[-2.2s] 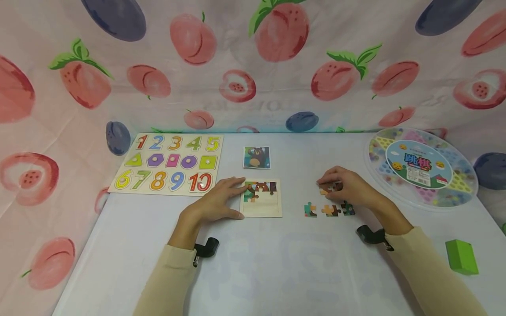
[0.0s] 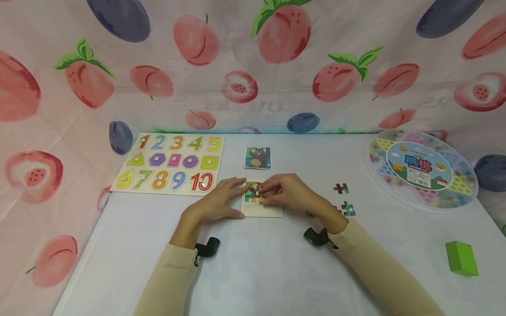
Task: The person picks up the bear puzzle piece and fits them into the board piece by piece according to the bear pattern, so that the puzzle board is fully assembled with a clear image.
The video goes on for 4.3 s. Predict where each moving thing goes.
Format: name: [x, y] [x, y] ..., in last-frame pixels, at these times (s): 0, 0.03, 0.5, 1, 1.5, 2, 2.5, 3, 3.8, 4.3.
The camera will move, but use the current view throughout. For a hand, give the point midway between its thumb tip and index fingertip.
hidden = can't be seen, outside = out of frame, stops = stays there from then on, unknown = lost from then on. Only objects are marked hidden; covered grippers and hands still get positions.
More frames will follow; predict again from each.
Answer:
right hand: [263, 197] [263, 197] [260, 197] [261, 197] [262, 198] [263, 199] [269, 194] [307, 184] [341, 188] [342, 188]

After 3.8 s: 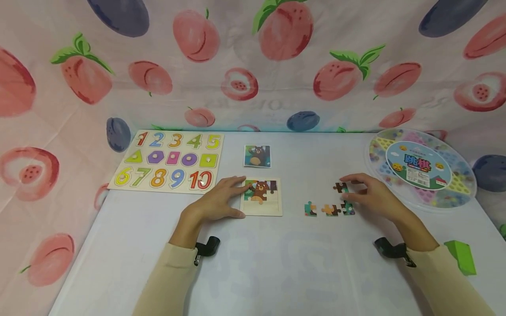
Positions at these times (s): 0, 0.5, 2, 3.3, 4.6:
brown and teal edge puzzle piece: [341, 187] [341, 187] [305, 184] [271, 194] [272, 196]
right hand: [341, 187] [342, 187] [308, 184] [271, 196] [272, 198]

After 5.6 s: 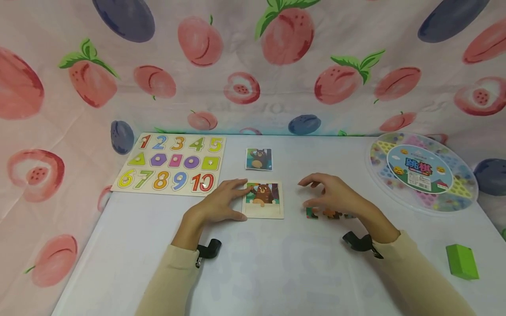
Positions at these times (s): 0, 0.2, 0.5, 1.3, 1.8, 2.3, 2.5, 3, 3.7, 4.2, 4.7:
teal and tan corner puzzle piece: [311, 212] [311, 212] [311, 212] [312, 211] [311, 211] [306, 209] [299, 208] [281, 205] [256, 206] [251, 207] [251, 208]
right hand: [302, 195] [308, 202] [311, 210] [311, 213] [311, 214] [304, 213] [299, 211] [281, 208] [257, 207] [251, 209] [251, 210]

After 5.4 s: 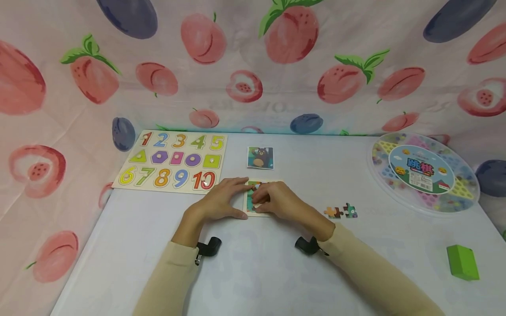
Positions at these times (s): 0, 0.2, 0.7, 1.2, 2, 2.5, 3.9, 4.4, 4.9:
tan and brown bear belly puzzle piece: [334, 212] [334, 212] [334, 212] [334, 212] [334, 212] [334, 212] [331, 207] [324, 204] [302, 203]
right hand: [255, 207] [256, 207] [255, 207] [257, 207] [316, 197] [334, 209] [336, 210] [327, 204] [305, 205]

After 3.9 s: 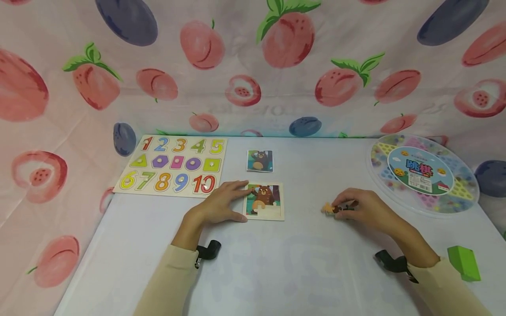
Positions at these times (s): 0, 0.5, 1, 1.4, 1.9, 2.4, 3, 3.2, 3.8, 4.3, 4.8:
tan and brown bear belly puzzle piece: [330, 209] [323, 205] [301, 205] [281, 208] [262, 207] stops
right hand: [335, 211] [326, 206] [304, 207] [283, 209] [266, 208] [264, 211] [265, 213] [265, 213] [266, 213] [282, 206] [328, 201]

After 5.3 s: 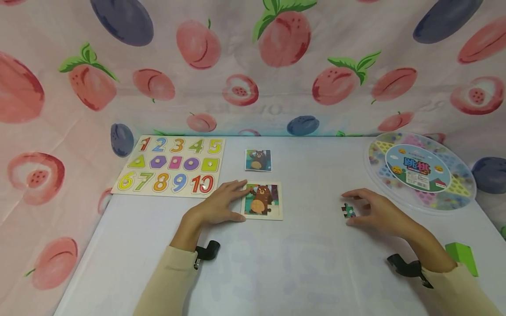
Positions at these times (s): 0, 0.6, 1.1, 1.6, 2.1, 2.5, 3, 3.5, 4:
teal and blue corner puzzle piece: [348, 211] [347, 210] [348, 209] [345, 206] [334, 201] [315, 201] [296, 201] [279, 205] [273, 209]
right hand: [344, 208] [345, 208] [346, 210] [343, 206] [333, 202] [314, 202] [296, 202] [279, 206] [273, 211]

